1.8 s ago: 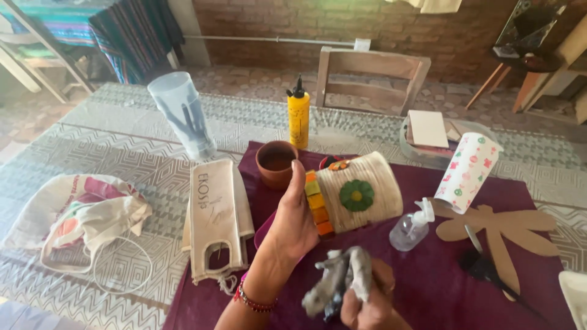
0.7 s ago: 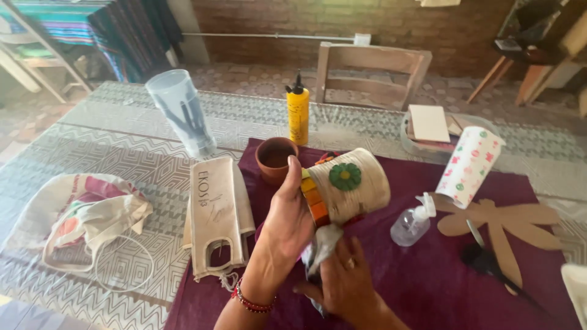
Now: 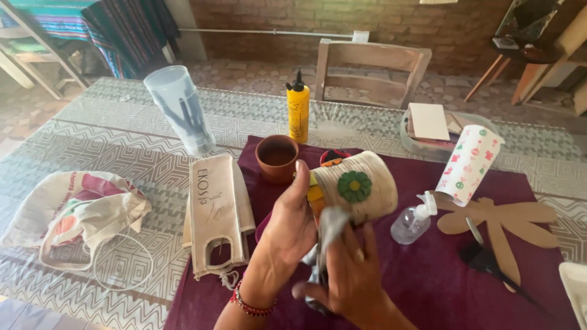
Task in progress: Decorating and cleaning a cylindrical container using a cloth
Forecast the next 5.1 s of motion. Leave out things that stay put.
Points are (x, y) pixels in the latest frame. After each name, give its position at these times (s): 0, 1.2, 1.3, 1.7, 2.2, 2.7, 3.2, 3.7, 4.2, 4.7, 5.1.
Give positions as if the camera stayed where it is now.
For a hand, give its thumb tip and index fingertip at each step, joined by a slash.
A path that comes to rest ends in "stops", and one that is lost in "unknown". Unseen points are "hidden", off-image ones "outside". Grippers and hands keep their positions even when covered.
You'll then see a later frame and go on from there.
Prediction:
twine-wrapped container with flower decorations: (353, 189) (338, 183) (336, 181) (347, 184) (357, 187) (358, 192) (360, 197) (369, 197) (349, 192) (349, 192) (357, 193)
gray cleaning cloth: (326, 243) (322, 287) (322, 289) (374, 263) (333, 232) (335, 231) (344, 240) (336, 226) (356, 271) (371, 219) (357, 248)
left hand: (303, 159)/(349, 165) (310, 189)/(331, 163) (313, 204)/(337, 162) (292, 149)/(339, 159) (307, 154)/(352, 167) (311, 160)/(358, 173) (308, 162)/(354, 178) (316, 169)/(367, 188) (294, 156)/(345, 162) (309, 170)/(340, 167) (316, 169)/(346, 169)
right hand: (292, 293)/(328, 231) (339, 296)/(340, 283) (342, 286)/(341, 276) (375, 248)/(386, 242) (332, 238)/(336, 224) (331, 241)/(339, 225) (333, 247)/(344, 234) (328, 239)/(339, 223) (378, 261)/(384, 245) (371, 232)/(374, 219) (362, 235)/(367, 222)

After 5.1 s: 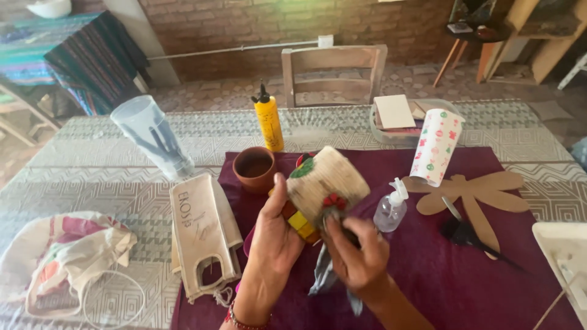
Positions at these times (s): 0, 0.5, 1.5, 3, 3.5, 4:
twine-wrapped container with flower decorations: (323, 191) (318, 188) (310, 186) (315, 191) (328, 195) (319, 183)
gray cleaning cloth: (328, 243) (327, 243) (343, 202) (330, 218) (368, 213) (363, 202)
left hand: (280, 175)/(309, 170) (275, 173)/(307, 173) (265, 167)/(300, 168) (322, 231)/(315, 237) (341, 237)/(334, 222) (290, 169)/(320, 174)
right hand: (331, 229)/(334, 216) (333, 235)/(331, 214) (347, 210)/(353, 202) (342, 219)/(332, 209) (388, 169)/(380, 168) (365, 170)/(369, 163)

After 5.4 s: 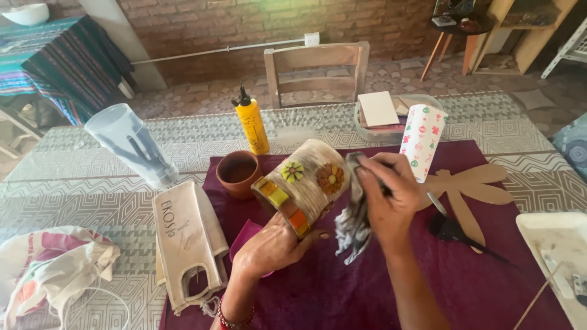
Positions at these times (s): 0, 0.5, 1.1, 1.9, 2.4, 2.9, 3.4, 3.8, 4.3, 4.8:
twine-wrapped container with flower decorations: (304, 184) (308, 186) (297, 166) (317, 140) (315, 147) (299, 151) (316, 154) (335, 161) stops
gray cleaning cloth: (354, 213) (341, 187) (328, 215) (341, 213) (339, 225) (344, 205) (349, 183) (358, 180) stops
left hand: (324, 238)/(325, 204) (334, 239)/(332, 211) (313, 164)/(294, 167) (317, 145)/(282, 77) (314, 197)/(280, 156) (332, 193)/(258, 169) (330, 195)/(284, 162) (349, 203)/(303, 167) (356, 204)/(301, 165) (356, 204)/(305, 166)
right hand: (356, 171)/(359, 160) (350, 181)/(351, 173) (324, 168)/(312, 178) (347, 158)/(333, 156) (335, 168)/(326, 175) (354, 168)/(344, 164) (345, 188)/(357, 172) (359, 173)/(365, 160) (361, 167)/(368, 160) (355, 172)/(365, 166)

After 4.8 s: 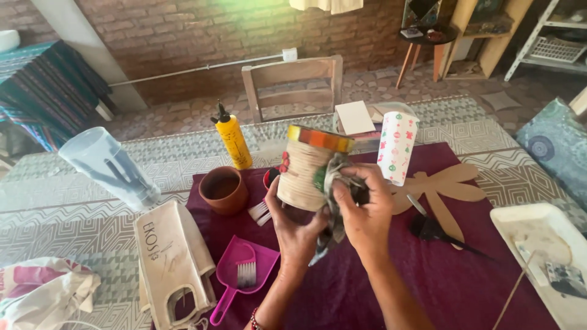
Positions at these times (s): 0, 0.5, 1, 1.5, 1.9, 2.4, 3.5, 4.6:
twine-wrapped container with flower decorations: (312, 169) (315, 173) (306, 170) (314, 168) (319, 173) (290, 164) (316, 173) (306, 173)
gray cleaning cloth: (338, 191) (345, 200) (339, 197) (343, 205) (346, 199) (327, 214) (329, 187) (333, 212)
left hand: (335, 211)/(284, 178) (335, 215)/(277, 184) (322, 213)/(265, 183) (317, 209)/(286, 176) (331, 217)/(282, 181) (309, 201)/(251, 183) (318, 210)/(297, 201) (312, 206)/(282, 194)
right hand: (331, 181)/(340, 175) (351, 180)/(356, 179) (333, 190)/(347, 187) (347, 187)/(358, 181) (340, 185)/(352, 183) (332, 196)/(338, 191) (317, 194)/(323, 184) (333, 192)/(341, 191)

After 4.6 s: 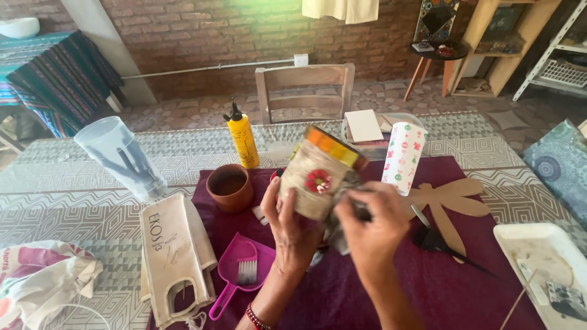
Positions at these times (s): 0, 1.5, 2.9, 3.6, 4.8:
twine-wrapped container with flower decorations: (318, 174) (306, 167) (262, 161) (268, 155) (313, 173)
gray cleaning cloth: (343, 214) (321, 233) (346, 236) (348, 191) (346, 195)
left hand: (321, 206)/(294, 193) (310, 202)/(274, 184) (279, 191)/(236, 193) (291, 200)/(226, 174) (286, 211)/(311, 178)
right hand: (345, 194)/(352, 193) (322, 213)/(323, 211) (349, 200)/(347, 189) (364, 193)/(374, 158) (339, 213)/(335, 215)

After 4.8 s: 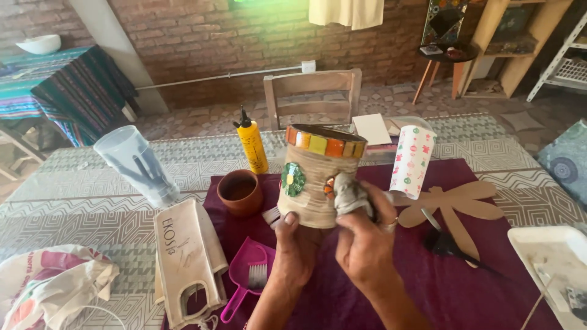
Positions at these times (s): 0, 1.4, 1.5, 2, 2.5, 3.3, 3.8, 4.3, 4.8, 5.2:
twine-wrapped container with flower decorations: (318, 176) (314, 172) (317, 173) (316, 176) (343, 173) (308, 177) (306, 181) (306, 179) stops
gray cleaning cloth: (350, 197) (342, 220) (361, 222) (359, 188) (377, 202) (369, 205) (347, 203) (349, 198) (345, 195) (349, 192)
left hand: (292, 213)/(316, 181) (278, 201)/(309, 176) (276, 198)/(311, 176) (272, 193)/(324, 181) (279, 208)/(310, 177) (278, 217)/(308, 187) (288, 224)/(272, 201) (292, 222)/(275, 200) (298, 217)/(277, 192) (299, 215)/(274, 190)
right hand: (344, 215)/(339, 217) (347, 228)/(340, 235) (373, 230)/(368, 228) (321, 237)/(376, 160) (323, 223)/(391, 168) (324, 231)/(369, 210) (318, 227)/(334, 221) (321, 226)/(338, 216) (321, 222)/(335, 213) (319, 222)/(334, 211)

